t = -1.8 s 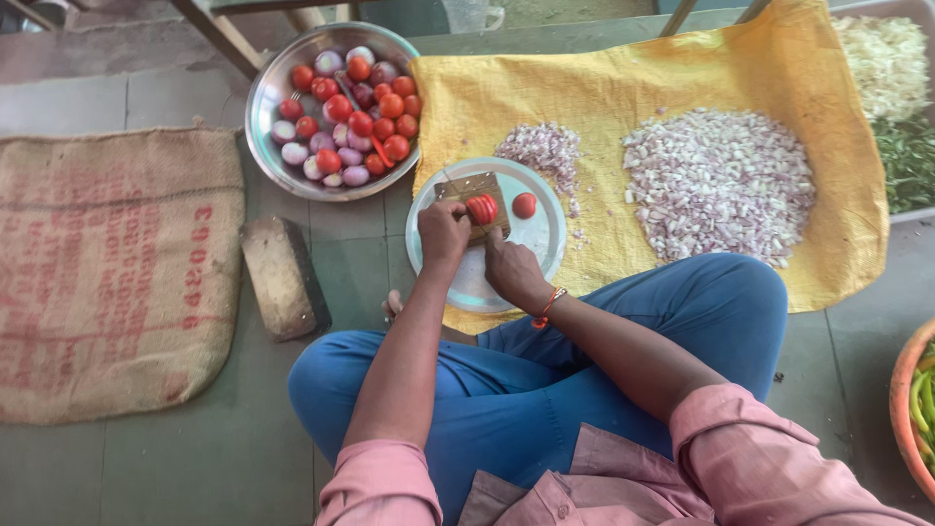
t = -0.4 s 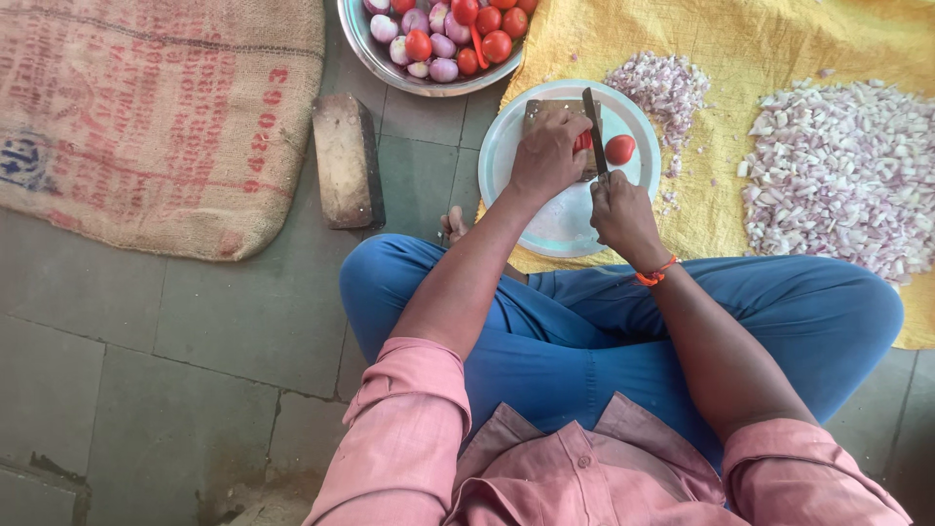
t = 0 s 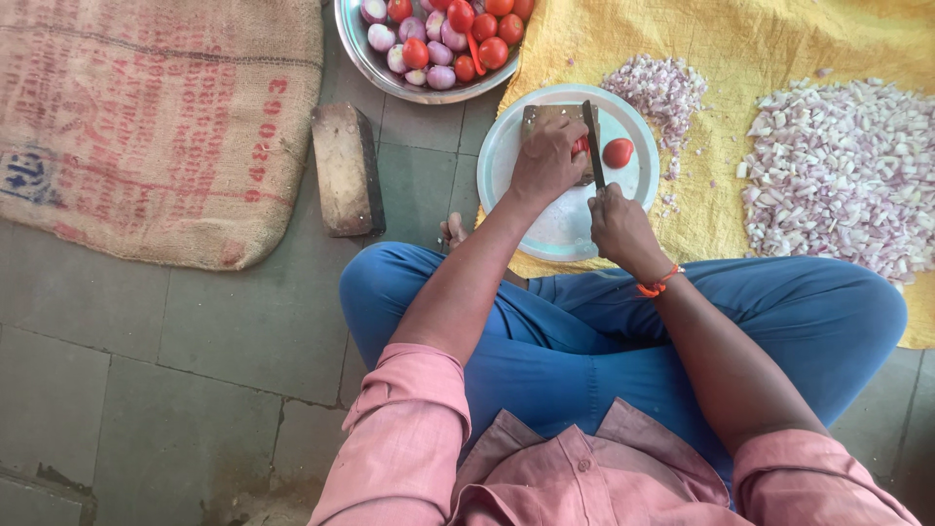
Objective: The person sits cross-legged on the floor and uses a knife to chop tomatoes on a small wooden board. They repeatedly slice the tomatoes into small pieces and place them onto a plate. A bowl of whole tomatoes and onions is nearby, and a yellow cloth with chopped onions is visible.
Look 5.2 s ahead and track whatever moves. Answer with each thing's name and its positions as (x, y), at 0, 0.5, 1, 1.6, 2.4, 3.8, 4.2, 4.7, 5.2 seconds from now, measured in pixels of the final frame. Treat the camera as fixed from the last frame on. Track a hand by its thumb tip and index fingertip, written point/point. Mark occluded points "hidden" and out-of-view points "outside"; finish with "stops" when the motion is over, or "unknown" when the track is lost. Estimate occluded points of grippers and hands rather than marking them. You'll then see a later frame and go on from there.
dark-bladed kitchen knife: (593, 148) (588, 162) (604, 197) (587, 118) (634, 100) (603, 137) (598, 140) (592, 137) (590, 126)
left hand: (578, 150)/(582, 132) (578, 152)/(580, 134) (580, 154)/(579, 132) (571, 173)/(575, 134) (555, 159)/(588, 130) (574, 164)/(577, 132) (572, 164)/(575, 125) (574, 158)/(572, 125) (575, 153)/(579, 146)
right hand: (585, 190)/(599, 192) (582, 209)/(592, 219) (617, 242)/(618, 257) (576, 185)/(597, 172) (600, 154)/(599, 151) (602, 183)/(612, 190) (600, 184)/(610, 190) (597, 181)/(606, 184) (587, 178)/(600, 183)

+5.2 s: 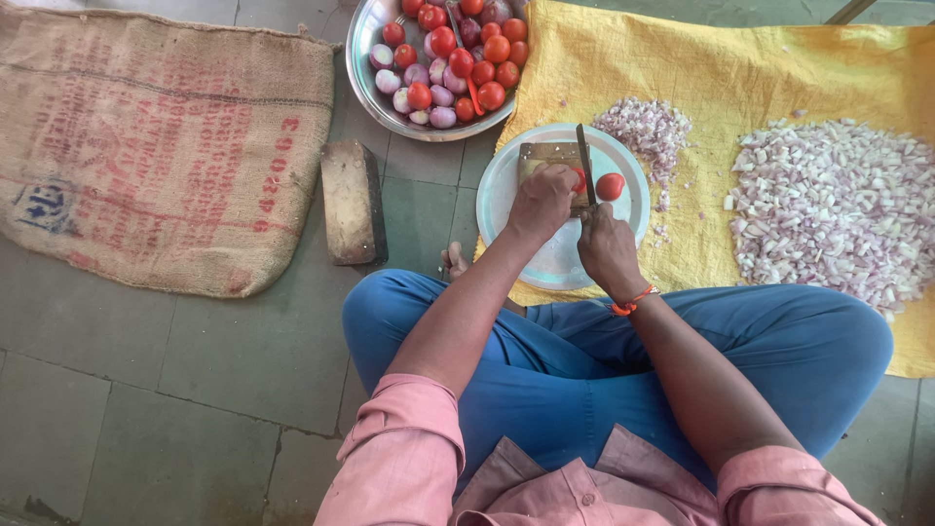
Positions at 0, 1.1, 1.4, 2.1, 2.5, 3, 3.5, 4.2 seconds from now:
dark-bladed kitchen knife: (586, 168) (581, 174) (595, 184) (578, 185) (585, 189) (571, 169) (571, 172) (584, 218)
left hand: (572, 192)/(575, 187) (573, 183)/(572, 167) (572, 190)/(569, 170) (568, 193)/(573, 187) (568, 188)/(569, 172) (566, 193)/(566, 182) stops
right hand: (584, 216)/(596, 221) (573, 221)/(587, 224) (588, 229)/(595, 239) (576, 238)/(589, 235) (577, 245)/(590, 244) (575, 222)/(588, 222) (568, 226)/(581, 222) (584, 260)/(588, 281)

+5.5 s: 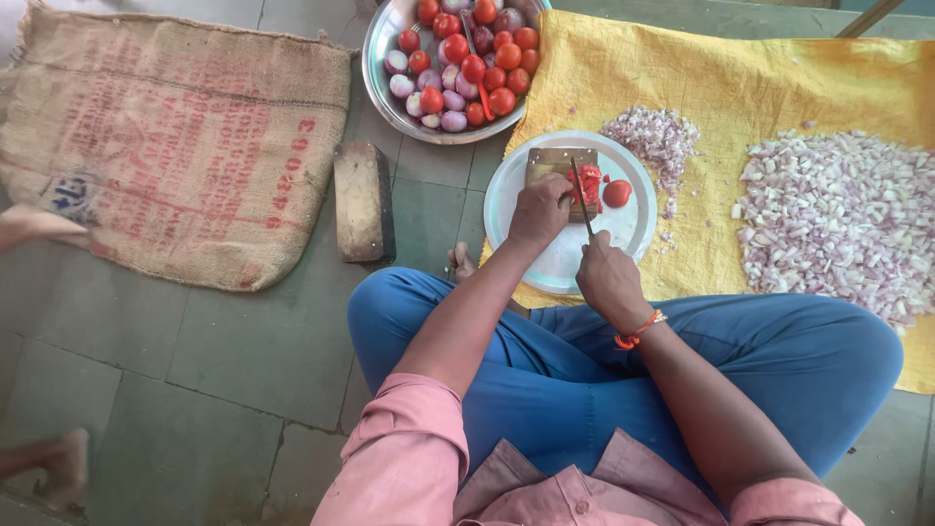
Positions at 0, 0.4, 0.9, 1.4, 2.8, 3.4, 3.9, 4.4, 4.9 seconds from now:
dark-bladed kitchen knife: (583, 202) (575, 187) (586, 191) (577, 188) (573, 187) (580, 200) (570, 187) (595, 211) (594, 198)
right hand: (582, 245)/(597, 244) (567, 243)/(578, 240) (585, 229)/(594, 230) (581, 239)/(596, 238) (573, 237)/(588, 230) (583, 251)/(588, 263) (575, 236)/(587, 235) (603, 263)/(602, 275) (609, 241)/(616, 242)

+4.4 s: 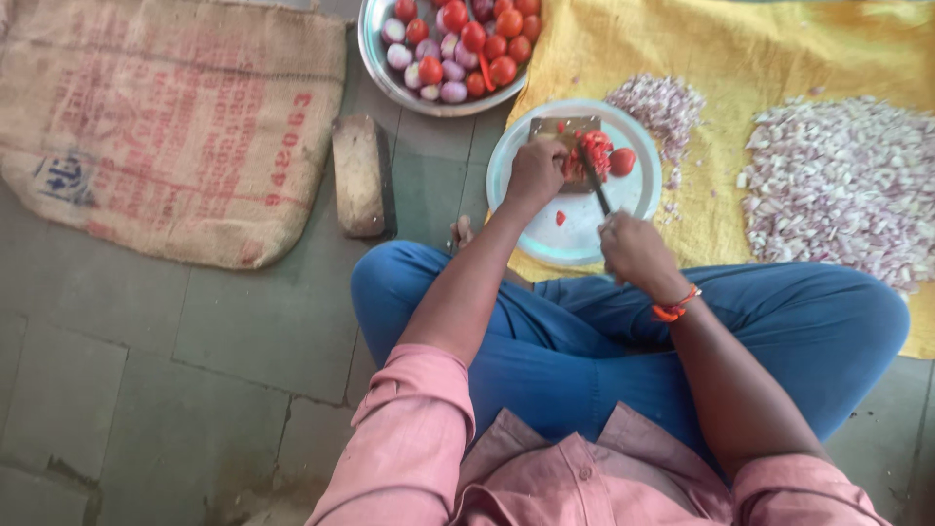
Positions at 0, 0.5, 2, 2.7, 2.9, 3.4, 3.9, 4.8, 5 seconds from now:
dark-bladed kitchen knife: (595, 180) (594, 165) (602, 158) (590, 153) (596, 166) (591, 155) (615, 154) (681, 147) (683, 147)
red tomato half: (592, 153) (578, 150) (587, 163) (586, 171) (584, 174) (588, 163) (579, 167) (590, 219) (566, 217)
left hand: (559, 157)/(565, 155) (560, 167)/(565, 152) (580, 152)/(586, 132) (585, 147)/(585, 144) (579, 151)/(580, 151) (576, 146)/(574, 146) (558, 146)/(564, 132) (596, 193)/(605, 183) (617, 177)/(628, 166)
right hand: (603, 232)/(602, 245) (609, 209)/(616, 210) (612, 203)/(625, 209) (604, 193)/(619, 192) (598, 205)/(603, 223) (600, 203)/(612, 203) (631, 193)/(639, 197) (700, 200)/(712, 208) (701, 193)/(715, 203)

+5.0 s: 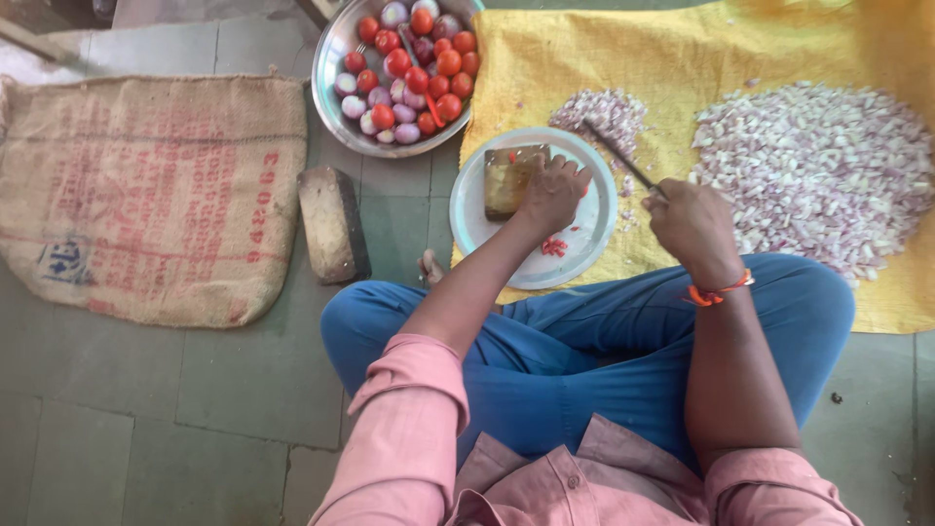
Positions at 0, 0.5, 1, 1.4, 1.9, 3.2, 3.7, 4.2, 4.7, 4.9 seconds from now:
dark-bladed kitchen knife: (621, 158) (602, 156) (534, 173) (536, 169) (529, 170) (527, 165) (525, 175) (529, 186) (557, 156) (554, 155)
red tomato half: (581, 186) (547, 176) (523, 181) (533, 183) (530, 181) (530, 180) (531, 182) (532, 182) (525, 193) (524, 198)
left hand: (573, 192)/(582, 181) (553, 200)/(550, 174) (524, 186)/(525, 170) (533, 190)/(536, 186) (525, 189)/(530, 181) (526, 185)/(526, 175) (521, 186)/(522, 179) (522, 182)/(521, 177) (520, 204)/(539, 179) (521, 194)/(533, 186)
right hand: (645, 198)/(660, 205) (628, 202)/(643, 212) (547, 216)/(562, 215) (548, 232)/(560, 223) (548, 217)/(562, 215) (537, 209)/(544, 203) (540, 228)/(549, 218) (536, 231)/(548, 227) (555, 200)/(567, 218) (551, 199)/(562, 217)

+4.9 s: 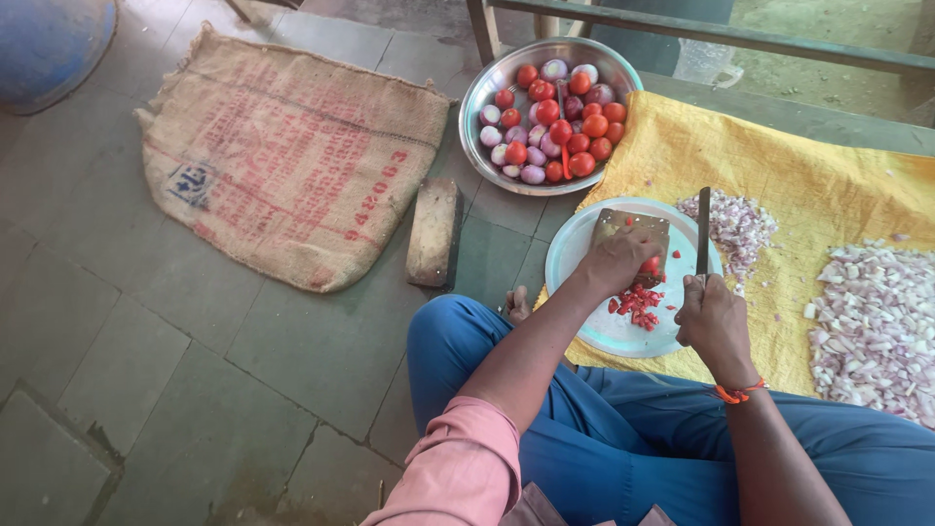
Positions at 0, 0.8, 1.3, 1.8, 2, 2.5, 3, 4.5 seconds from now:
dark-bladed kitchen knife: (703, 235) (672, 244) (664, 240) (686, 253) (667, 241) stops
red tomato half: (650, 264) (660, 250) (661, 252) (659, 245) (662, 251) stops
left hand: (643, 258)/(658, 256) (655, 249)/(666, 242) (659, 247)/(662, 244) (652, 251)/(661, 240) stops
right hand: (685, 276)/(687, 297) (668, 283)/(681, 295) (658, 296)/(673, 290) (677, 293)/(685, 308) (663, 285)/(677, 295) (651, 291)/(665, 290) (660, 284)/(673, 290) (660, 281)/(674, 288)

